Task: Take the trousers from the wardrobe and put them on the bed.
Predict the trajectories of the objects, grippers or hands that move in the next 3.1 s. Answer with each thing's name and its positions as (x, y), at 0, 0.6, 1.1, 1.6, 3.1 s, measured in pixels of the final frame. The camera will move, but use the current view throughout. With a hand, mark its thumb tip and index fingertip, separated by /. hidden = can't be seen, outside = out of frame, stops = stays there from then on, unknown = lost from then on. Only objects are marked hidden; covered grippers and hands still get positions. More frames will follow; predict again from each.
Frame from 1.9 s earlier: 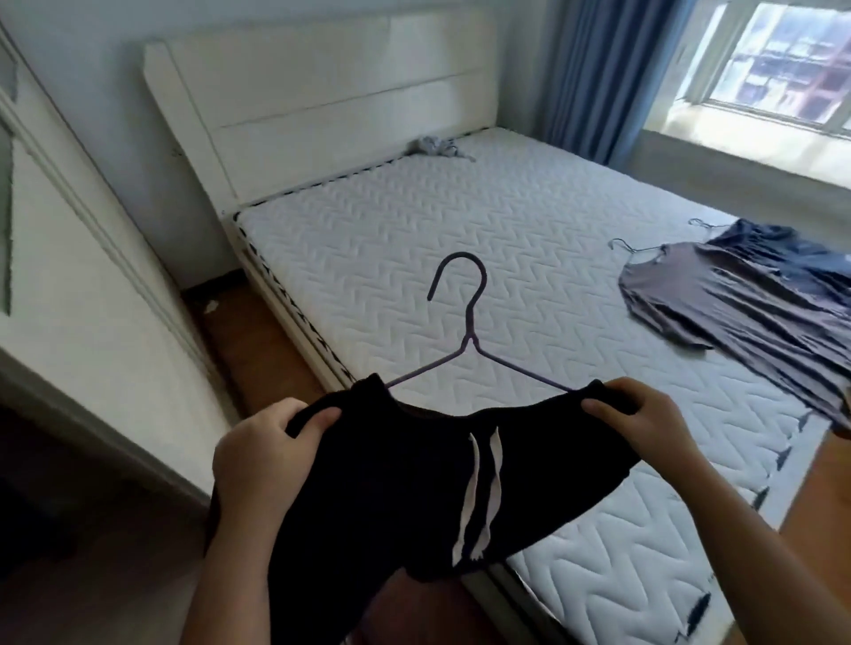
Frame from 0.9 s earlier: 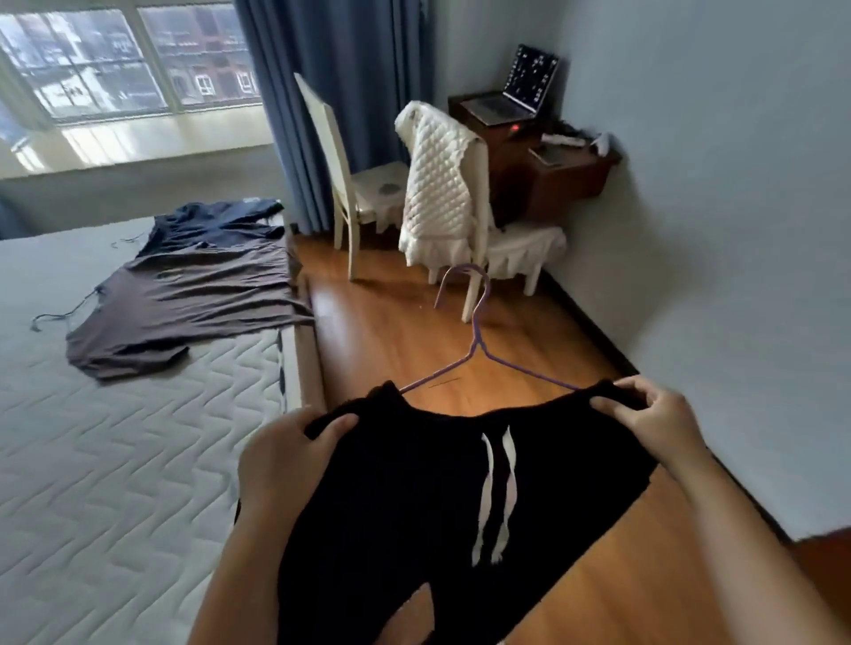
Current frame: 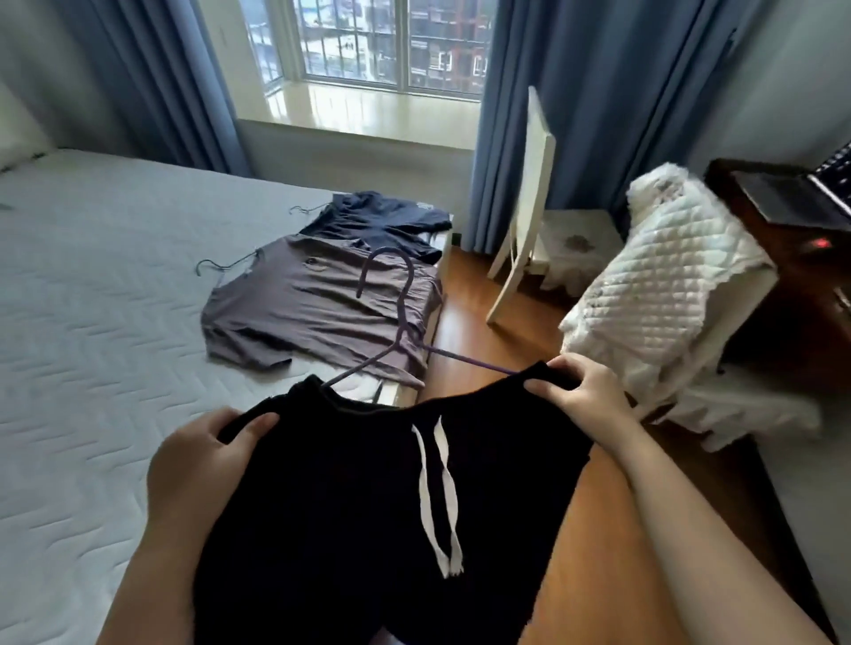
black drawstring trousers on purple hanger: (386, 545) (403, 371) (413, 377) (222, 310) (205, 436)
left hand: (274, 408)/(262, 432) (332, 335)/(334, 365) (322, 344)/(314, 380) outside (63, 441)/(50, 457)
right hand: (522, 383)/(535, 378) (451, 246)/(453, 237) (380, 212)/(376, 203) (165, 123)/(172, 119) (159, 340)/(166, 339)

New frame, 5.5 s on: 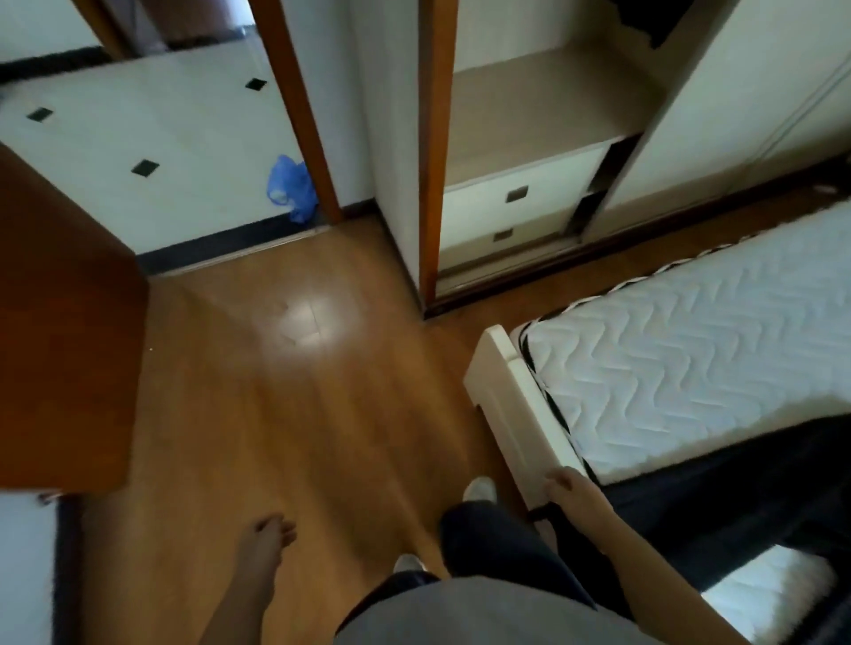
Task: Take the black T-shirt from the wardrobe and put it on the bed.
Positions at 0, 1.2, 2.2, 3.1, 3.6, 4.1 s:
black Li-Ning T-shirt on blue hanger: (652, 16) (652, 16) (652, 16) outside outside outside
left hand: (283, 511)/(290, 516) (514, 32)/(525, 28) outside outside outside outside
right hand: (547, 483)/(543, 486) (652, 112)/(649, 109) outside outside outside outside

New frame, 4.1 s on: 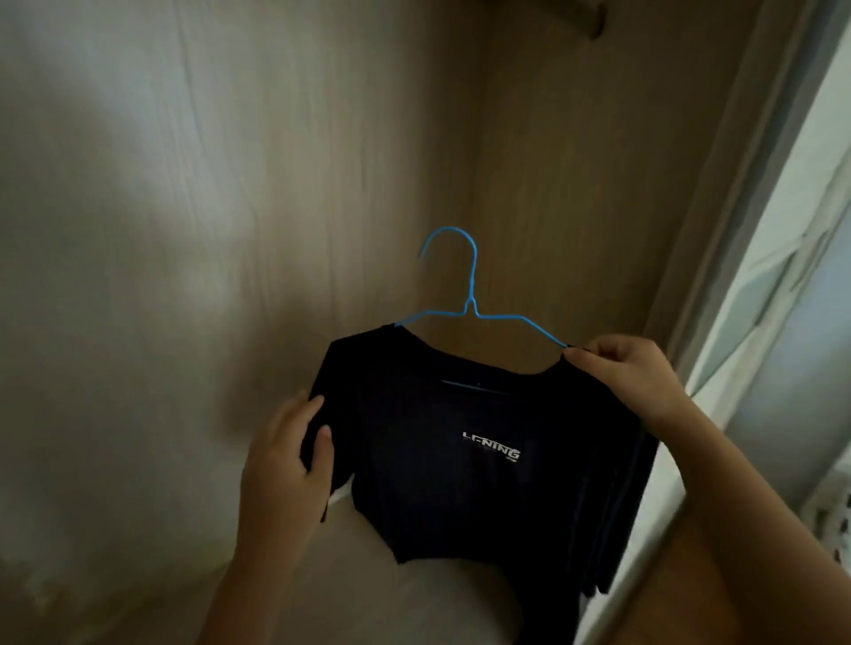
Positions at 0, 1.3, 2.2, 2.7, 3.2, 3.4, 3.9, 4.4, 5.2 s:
black Li-Ning T-shirt on blue hanger: (479, 472) hidden hidden hidden hidden hidden hidden hidden outside
left hand: (324, 427)/(321, 393) outside unknown

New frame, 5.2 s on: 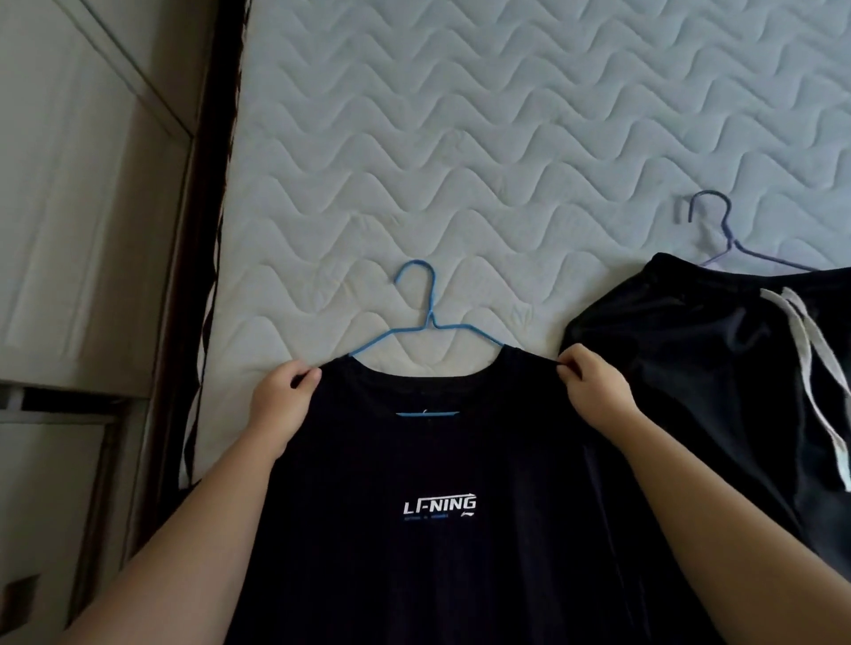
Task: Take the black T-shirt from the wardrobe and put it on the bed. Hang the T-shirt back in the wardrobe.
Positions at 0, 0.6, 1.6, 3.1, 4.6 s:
black Li-Ning T-shirt on blue hanger: (439, 552) (425, 583) outside stops
left hand: (316, 367)/(319, 375) (307, 409)/(286, 385) outside unknown
right hand: (561, 365)/(558, 366) (588, 434)/(593, 381) outside unknown

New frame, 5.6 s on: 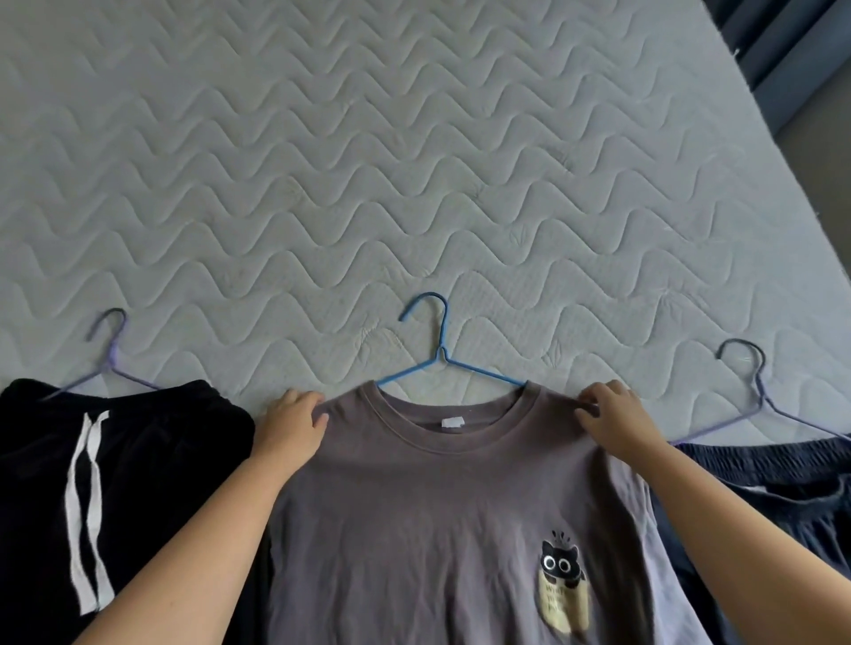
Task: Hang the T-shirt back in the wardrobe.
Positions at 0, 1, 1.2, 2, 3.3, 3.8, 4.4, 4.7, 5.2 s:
grey cat-print T-shirt on blue hanger: (452, 545) outside outside outside hidden hidden hidden hidden hidden
left hand: (324, 410)/(320, 393) outside outside unknown
right hand: (577, 409)/(583, 394) outside outside outside unknown

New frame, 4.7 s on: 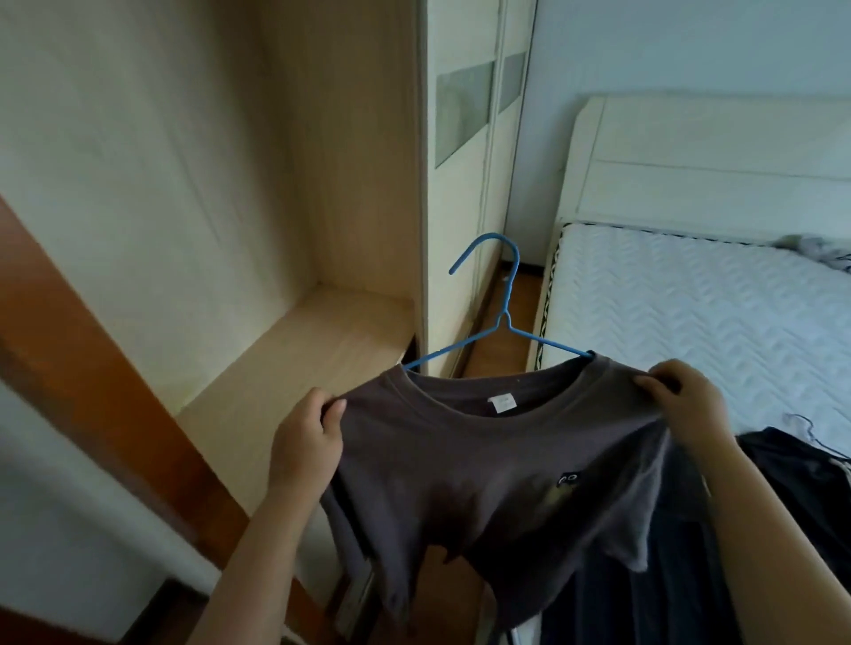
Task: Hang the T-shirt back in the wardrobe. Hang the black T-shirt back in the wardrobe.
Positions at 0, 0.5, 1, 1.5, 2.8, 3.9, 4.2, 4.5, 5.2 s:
grey cat-print T-shirt on blue hanger: (492, 492) (417, 350) (397, 280) (317, 187) (117, 163) (264, 348) (264, 348) (264, 348) hidden
left hand: (338, 396)/(333, 410) (292, 203)/(286, 206) (237, 156)/(230, 156) (194, 114)/(174, 90) (80, 146)/(69, 120) (354, 401)/(357, 392) (372, 480)/(378, 475) (403, 562)/(409, 550) outside
right hand: (637, 377)/(642, 382) (591, 230)/(596, 238) (507, 154)/(520, 186) (344, 59)/(347, 92) outside (476, 427)/(472, 429) (577, 592)/(569, 594) outside outside

